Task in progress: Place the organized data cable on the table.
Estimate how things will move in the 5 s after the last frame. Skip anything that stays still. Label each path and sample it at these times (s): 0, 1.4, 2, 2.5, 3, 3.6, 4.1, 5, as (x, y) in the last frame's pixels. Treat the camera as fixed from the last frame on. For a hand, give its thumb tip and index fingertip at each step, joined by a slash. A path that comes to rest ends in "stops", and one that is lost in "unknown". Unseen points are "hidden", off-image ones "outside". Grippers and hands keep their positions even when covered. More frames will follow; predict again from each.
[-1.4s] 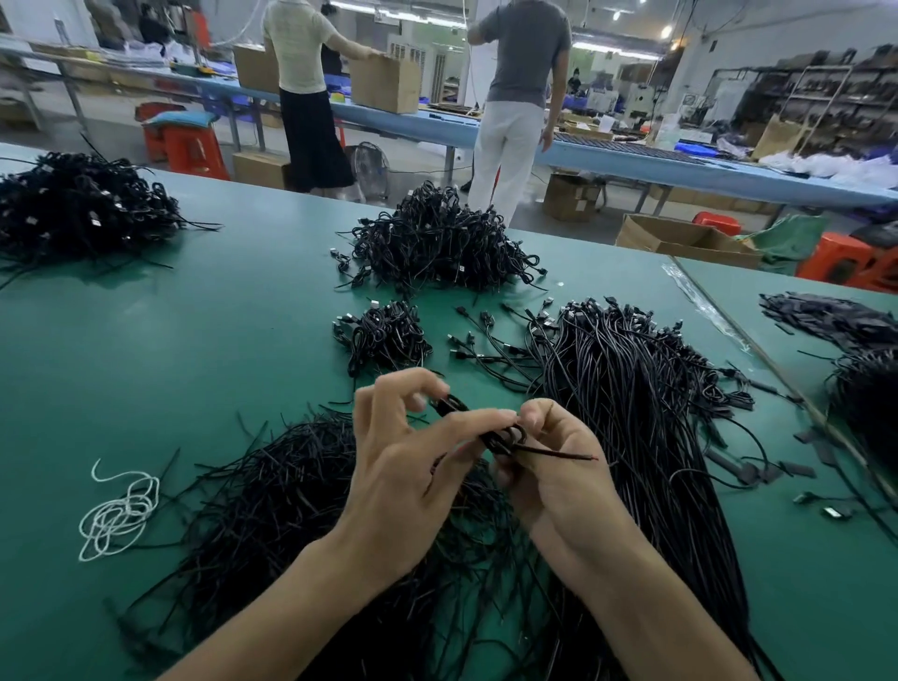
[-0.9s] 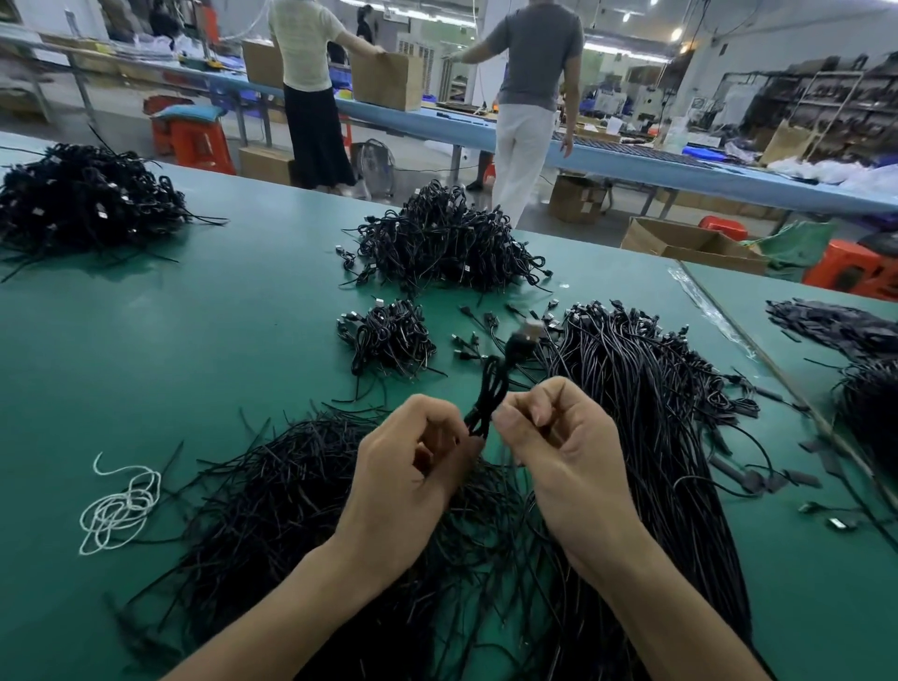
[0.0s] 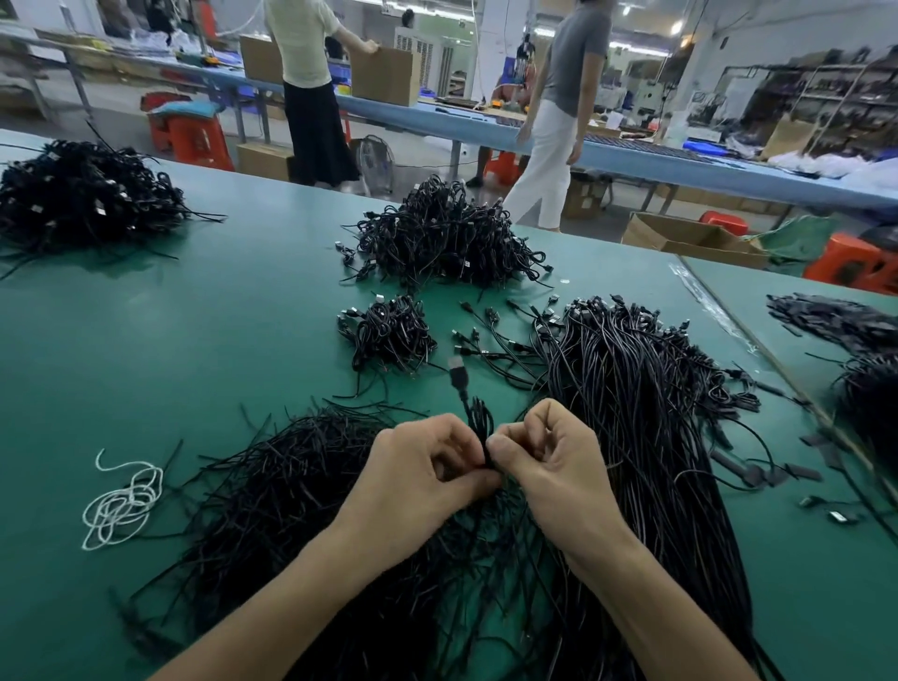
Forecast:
black USB data cable: (480, 425) (456, 398) (390, 316) hidden hidden hidden hidden hidden
black USB data cable: hidden hidden hidden (482, 408) (525, 394) (484, 434) (448, 414) (453, 398)
left hand: (502, 479)/(482, 467) (469, 442)/(463, 437) (400, 325)/(394, 313) (465, 383)/(472, 407) (489, 414)/(460, 478) (487, 399)/(484, 468) (429, 341)/(475, 336) (471, 372)/(483, 367)
right hand: (492, 442)/(533, 447) (463, 404)/(498, 409) (608, 439)/(608, 437) (495, 412)/(497, 436) (570, 378)/(558, 396) (487, 419)/(492, 443) (461, 443)/(458, 471) (459, 447)/(460, 467)

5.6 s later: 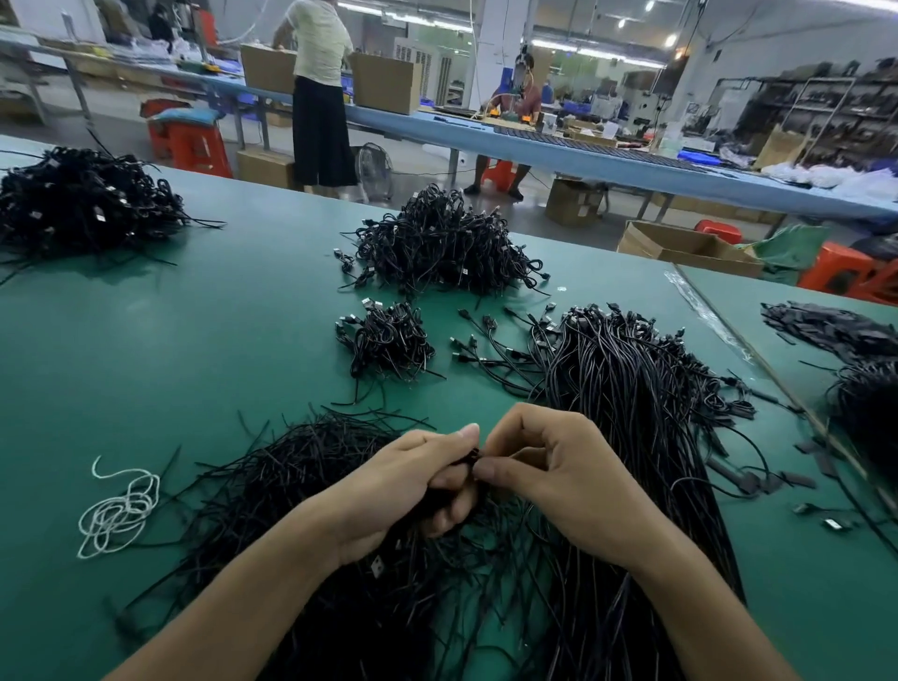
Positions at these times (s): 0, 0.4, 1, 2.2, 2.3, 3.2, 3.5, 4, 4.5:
black USB data cable: (446, 489) (445, 483) (382, 461) (416, 421) (422, 424) (437, 498) (418, 552) (440, 519) (438, 516)
left hand: (480, 425)/(437, 484) (459, 418)/(491, 484) (378, 390)/(382, 445) (407, 368)/(470, 370) (408, 368)/(472, 388) (478, 550)/(466, 503) (488, 572)/(472, 539) (472, 498)/(484, 507) (484, 483)/(487, 494)
right hand: (473, 465)/(484, 461) (455, 434)/(455, 436) (456, 504)/(473, 496) (448, 433)/(438, 427) (449, 447)/(443, 438) (455, 490)/(451, 493) (450, 513)/(440, 518) (472, 488)/(461, 494) (472, 483)/(466, 487)

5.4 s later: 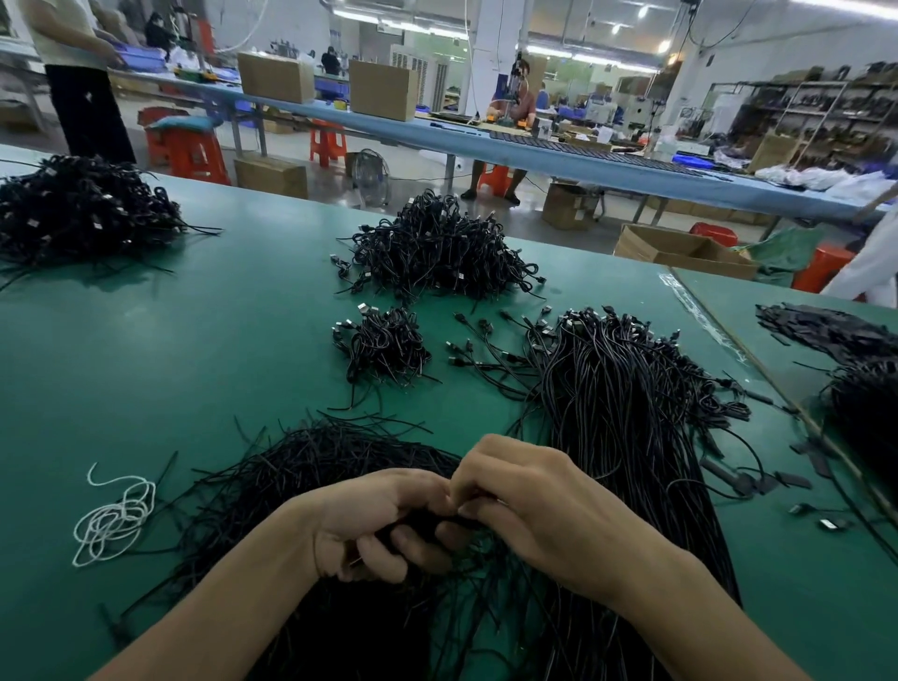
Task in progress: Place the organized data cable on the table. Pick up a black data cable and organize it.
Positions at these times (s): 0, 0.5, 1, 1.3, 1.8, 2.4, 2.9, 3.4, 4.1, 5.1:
black USB data cable: (418, 525) (425, 517) (488, 423) (469, 438) (489, 445) (451, 445) (471, 427) (452, 443) (392, 318) hidden
left hand: (455, 511)/(461, 513) (464, 501)/(477, 508) (488, 435)/(460, 429) (426, 407)/(460, 395) (495, 469)/(473, 457) (411, 383)/(473, 417) (476, 445)/(497, 474) (480, 463)/(462, 487) (406, 315)/(394, 327) (520, 436)/(534, 377)
right hand: (460, 501)/(455, 502) (471, 487)/(461, 487) (498, 423)/(519, 429) (479, 452)/(504, 457) (492, 417)/(510, 434) (464, 455)/(488, 460) (477, 428)/(497, 434) (465, 469)/(489, 465) (545, 452)/(565, 452) (530, 421)/(523, 428)

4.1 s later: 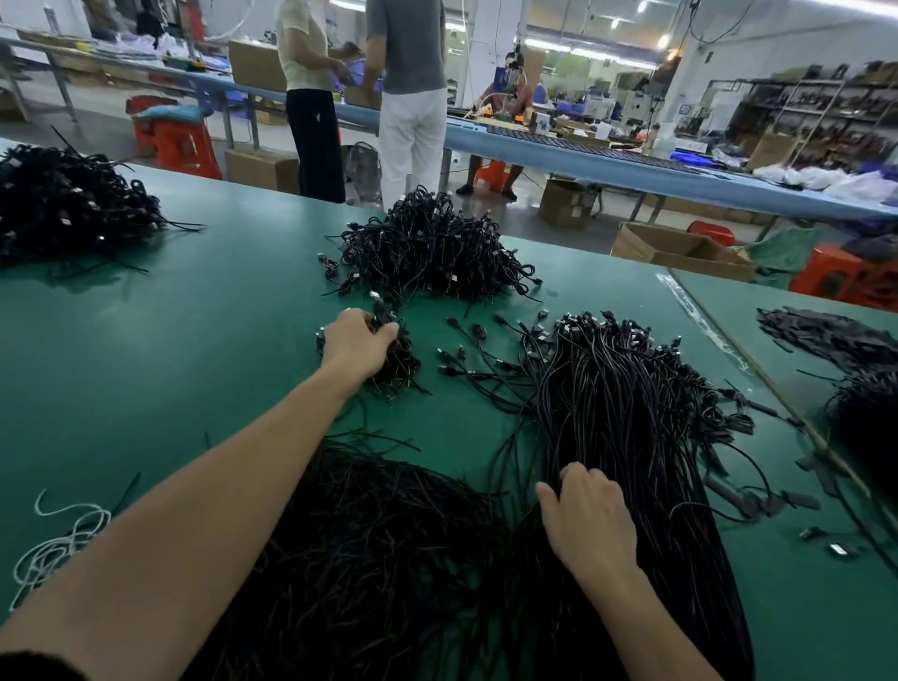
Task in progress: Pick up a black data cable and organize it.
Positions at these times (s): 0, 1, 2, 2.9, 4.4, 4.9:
black USB data cable: hidden (528, 459) (470, 452) (445, 468) (438, 455) (399, 561)
left hand: (394, 323)/(380, 336) (514, 460)/(531, 395) (468, 441)/(426, 465) (461, 423)/(466, 483) (459, 410)/(485, 431) (482, 483)/(425, 542)
right hand: (541, 473)/(563, 472) (526, 446)/(518, 455) (491, 454)/(486, 474) (453, 472)/(455, 496) (445, 506)/(463, 539) (461, 517)/(477, 511)

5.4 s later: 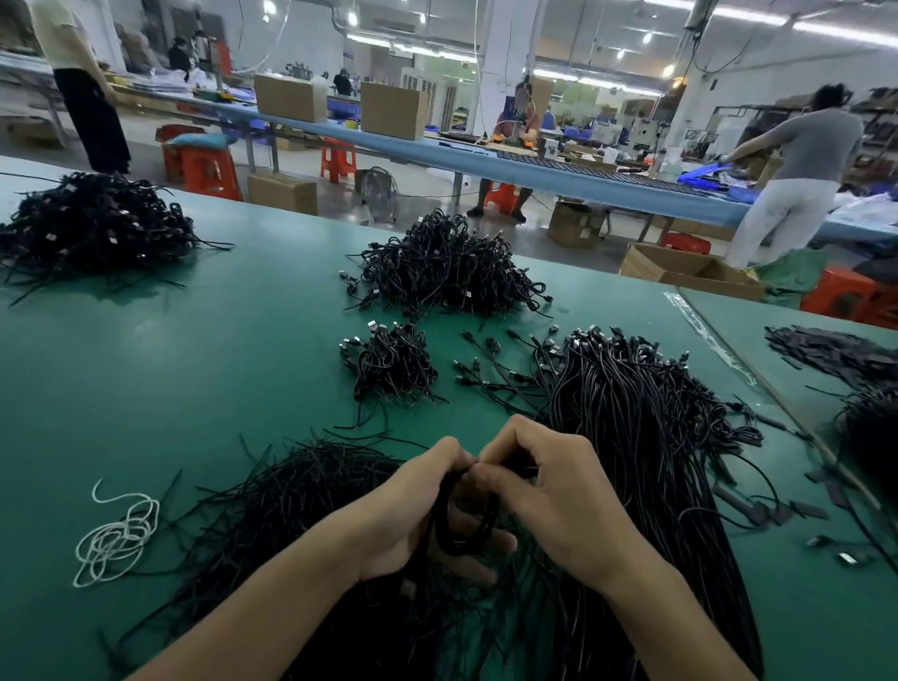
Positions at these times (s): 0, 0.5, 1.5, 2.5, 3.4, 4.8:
black USB data cable: (460, 517) (397, 458) (425, 445) (436, 504) (455, 528) (483, 429)
left hand: (470, 458)/(509, 498) (397, 401)/(405, 462) (427, 412)/(444, 467) (457, 447)/(459, 483) (482, 556)/(471, 539) (495, 439)/(457, 413)
right hand: (473, 468)/(484, 474) (461, 489)/(474, 508) (488, 443)/(483, 453) (454, 493)/(439, 484) (458, 512)/(457, 504) (507, 432)/(501, 438)

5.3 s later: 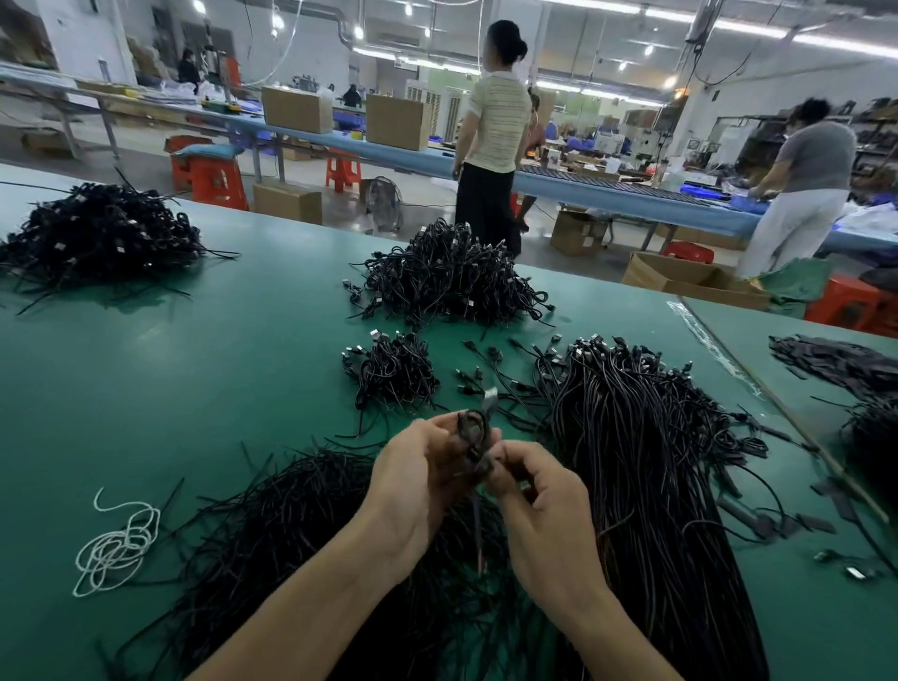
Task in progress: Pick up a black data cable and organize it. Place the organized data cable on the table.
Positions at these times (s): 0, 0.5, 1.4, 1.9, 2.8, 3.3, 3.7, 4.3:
black USB data cable: (476, 442) (493, 461) (476, 477) (450, 472) (405, 352) (335, 394) stops
left hand: (450, 437)/(482, 421) (510, 493)/(492, 481) (504, 499)/(501, 493) (486, 433)/(492, 503) (415, 367)/(395, 340) (511, 454)/(533, 444) (427, 395)/(395, 423) (485, 464)/(432, 510)
right hand: (483, 460)/(471, 464) (504, 448)/(501, 464) (492, 453)/(489, 468) (472, 472)/(458, 474) (574, 493)/(585, 505) (487, 452)/(485, 467) (597, 446)/(600, 478) (553, 425)/(539, 451)

